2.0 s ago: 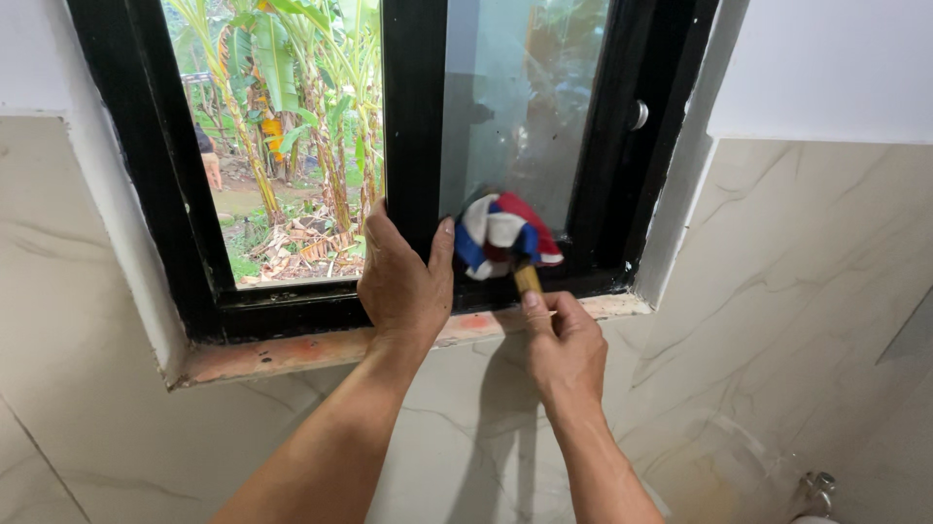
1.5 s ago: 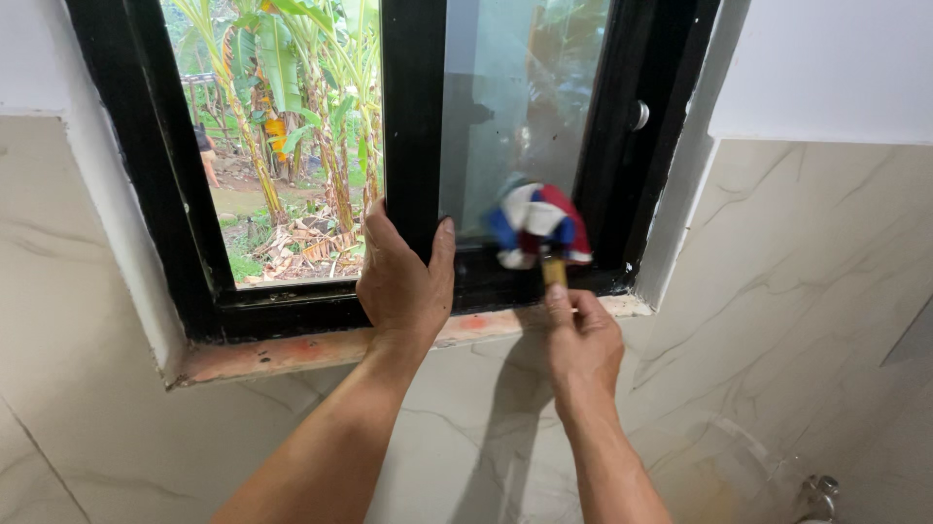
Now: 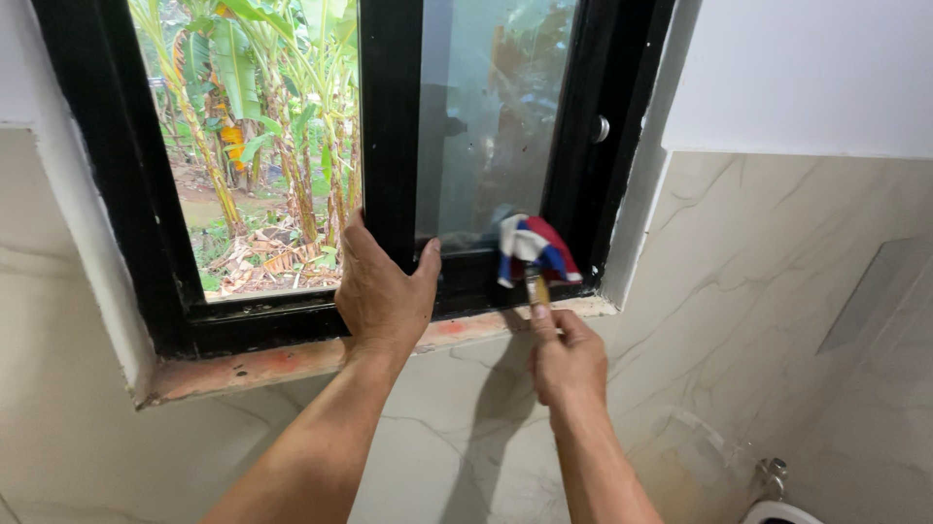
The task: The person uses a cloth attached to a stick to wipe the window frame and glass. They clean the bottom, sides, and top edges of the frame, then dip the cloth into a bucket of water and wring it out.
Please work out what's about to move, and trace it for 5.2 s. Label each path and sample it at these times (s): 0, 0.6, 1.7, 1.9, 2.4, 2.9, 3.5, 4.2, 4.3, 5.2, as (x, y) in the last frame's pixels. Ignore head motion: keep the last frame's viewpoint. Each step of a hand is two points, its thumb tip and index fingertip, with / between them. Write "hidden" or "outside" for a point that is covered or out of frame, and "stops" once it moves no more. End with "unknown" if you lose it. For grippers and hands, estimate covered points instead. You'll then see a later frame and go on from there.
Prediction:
wooden stick with red, white and blue cloth: (535, 282) (537, 284) (465, 298) (474, 294) (479, 296) (538, 295) (545, 297) (514, 297) (533, 295) (548, 263)
left hand: (434, 245)/(357, 211) (436, 247)/(353, 208) (381, 228)/(348, 200) (382, 228)/(349, 201) (389, 228)/(346, 200) (422, 250)/(344, 200) stops
right hand: (537, 309)/(527, 332) (539, 305)/(531, 327) (476, 318)/(481, 323) (482, 315)/(491, 320) (484, 318)/(499, 317) (544, 312)/(549, 325) (549, 312)/(544, 327) (537, 315)/(514, 337) (549, 310)/(528, 330) (546, 278)/(533, 279)

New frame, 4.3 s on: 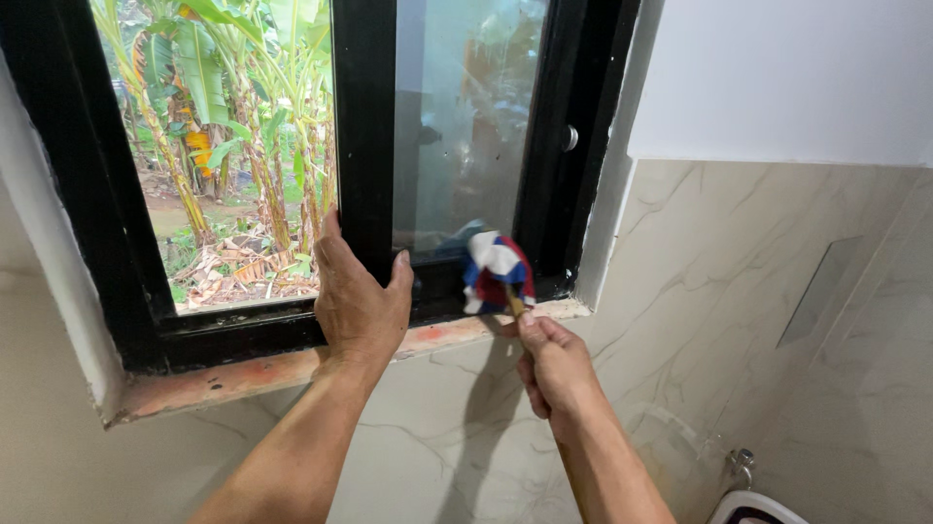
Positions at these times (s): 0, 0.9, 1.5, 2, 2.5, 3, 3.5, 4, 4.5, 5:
wooden stick with red, white and blue cloth: (512, 298) (526, 266) (520, 288) (523, 276) (524, 282) (502, 286) (484, 299) (481, 275) (467, 272) (465, 284)
left hand: (406, 256)/(327, 207) (405, 258)/(324, 209) (407, 259)/(327, 210) (404, 258)/(322, 212) (406, 259)/(325, 211) (401, 256)/(329, 208) (403, 258)/(326, 206) (423, 280)/(362, 199) (402, 254)/(412, 211) (404, 184)/(399, 174)
right hand: (528, 312)/(507, 333) (524, 281)/(511, 282) (525, 308)/(503, 317) (519, 318)/(529, 307) (523, 318)/(524, 318) (506, 336)/(505, 316) (502, 332)/(497, 322) (502, 313)/(478, 331) (480, 323)/(455, 322) (496, 330)/(462, 325)

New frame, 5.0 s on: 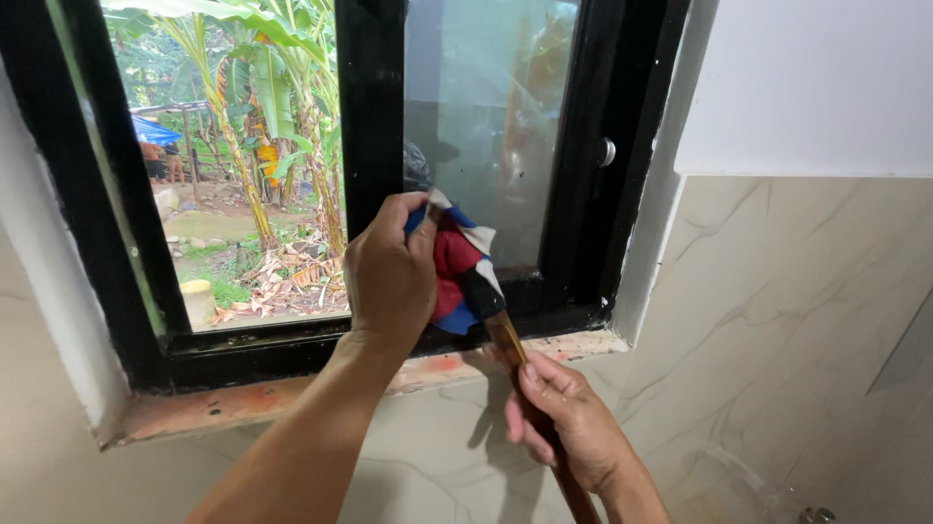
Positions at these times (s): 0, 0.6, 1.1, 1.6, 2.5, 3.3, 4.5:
wooden stick with red, white and blue cloth: (493, 313) (535, 308) (591, 304) (582, 305) (658, 291) (573, 357) (616, 304)
left hand: (430, 208)/(426, 198) (495, 252)/(499, 227) (544, 273)/(538, 247) (544, 303)/(544, 244) (547, 327)/(555, 276) (549, 258)/(559, 269) (561, 280)/(559, 260)
right hand: (526, 363)/(490, 354) (562, 360)/(522, 358) (617, 361)/(572, 355) (592, 354)/(555, 357) (658, 348)/(624, 351) (623, 418)/(589, 444) (623, 378)/(630, 340)

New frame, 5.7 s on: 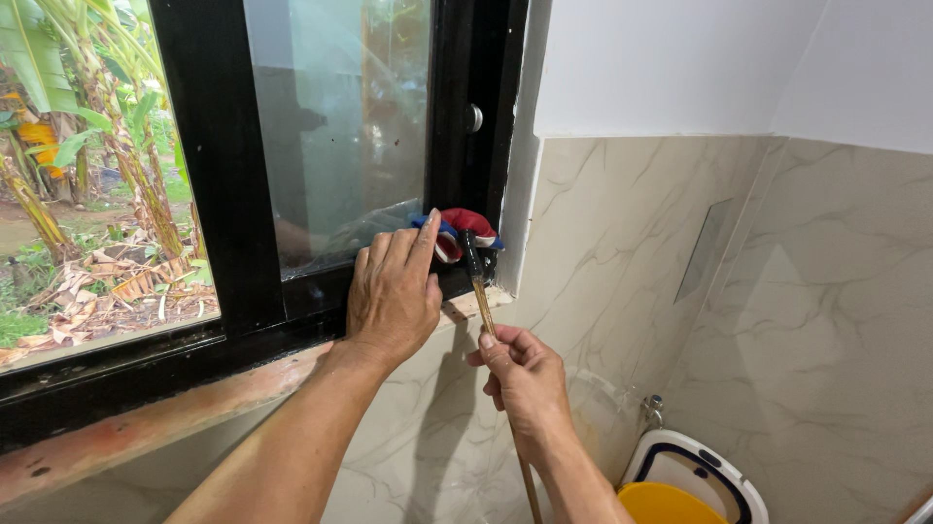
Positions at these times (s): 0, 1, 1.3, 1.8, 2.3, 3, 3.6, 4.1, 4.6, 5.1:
wooden stick with red, white and blue cloth: (475, 271) (478, 265) (481, 264) (472, 272) (469, 256) (464, 265) (465, 256) (468, 246) (467, 259) (466, 271)
left hand: (434, 282)/(433, 212) (438, 289)/(440, 206) (443, 300)/(457, 222) (435, 301)/(462, 228) (440, 298)/(464, 246) (455, 313)/(477, 263) (455, 307)/(477, 255) (455, 310)/(461, 246) (453, 307)/(458, 259) (452, 308)/(458, 275)
right hand: (484, 337)/(483, 332) (502, 336)/(475, 342) (499, 332)/(471, 340) (496, 336)/(450, 347) (494, 315)/(453, 335) (488, 326)/(452, 336) (494, 344)/(448, 359) (491, 335)/(453, 353) (490, 345)/(452, 365) (490, 357)/(454, 380)

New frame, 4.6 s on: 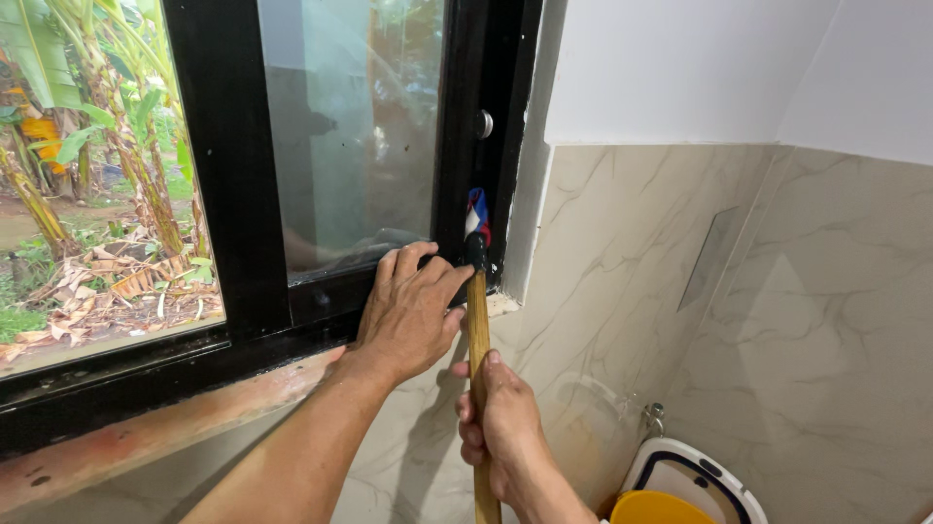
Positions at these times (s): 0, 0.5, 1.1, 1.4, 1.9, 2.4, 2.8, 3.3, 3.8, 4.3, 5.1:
left hand: (460, 315)/(466, 266) (459, 316)/(466, 283) (457, 316)/(469, 265) (464, 317)/(467, 274) (469, 324)/(485, 257) (468, 328)/(487, 263) (468, 330)/(488, 266) (469, 336)/(484, 273) (472, 329)/(472, 262) (464, 331)/(469, 253) (471, 332)/(474, 267)
right hand: (497, 354)/(458, 373) (497, 366)/(460, 388) (505, 347)/(470, 370) (500, 355)/(465, 377) (501, 342)/(462, 365) (502, 343)/(461, 366) (503, 346)/(463, 370) (505, 353)/(462, 374) (496, 322)/(500, 289) (493, 318)/(501, 280) (491, 353)/(480, 336)

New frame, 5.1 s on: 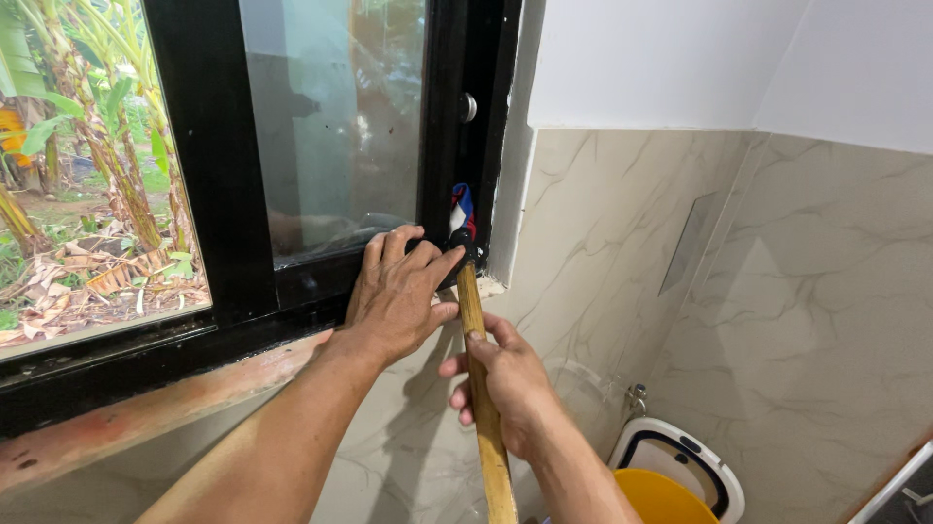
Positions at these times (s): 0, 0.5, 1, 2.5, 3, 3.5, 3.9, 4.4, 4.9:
wooden stick with red, white and blue cloth: (465, 262) (465, 241) (463, 236) (462, 233) (462, 242) (459, 266) stops
left hand: (457, 315)/(458, 251) (456, 300)/(455, 238) (448, 299)/(450, 231) (441, 300)/(448, 236) (444, 298)/(453, 243) (443, 299)/(451, 267) stops
right hand: (477, 334)/(465, 319) (478, 322)/(461, 310) (473, 313)/(457, 301) (476, 313)/(455, 310) (477, 322)/(456, 315) (469, 334)/(454, 336) stops

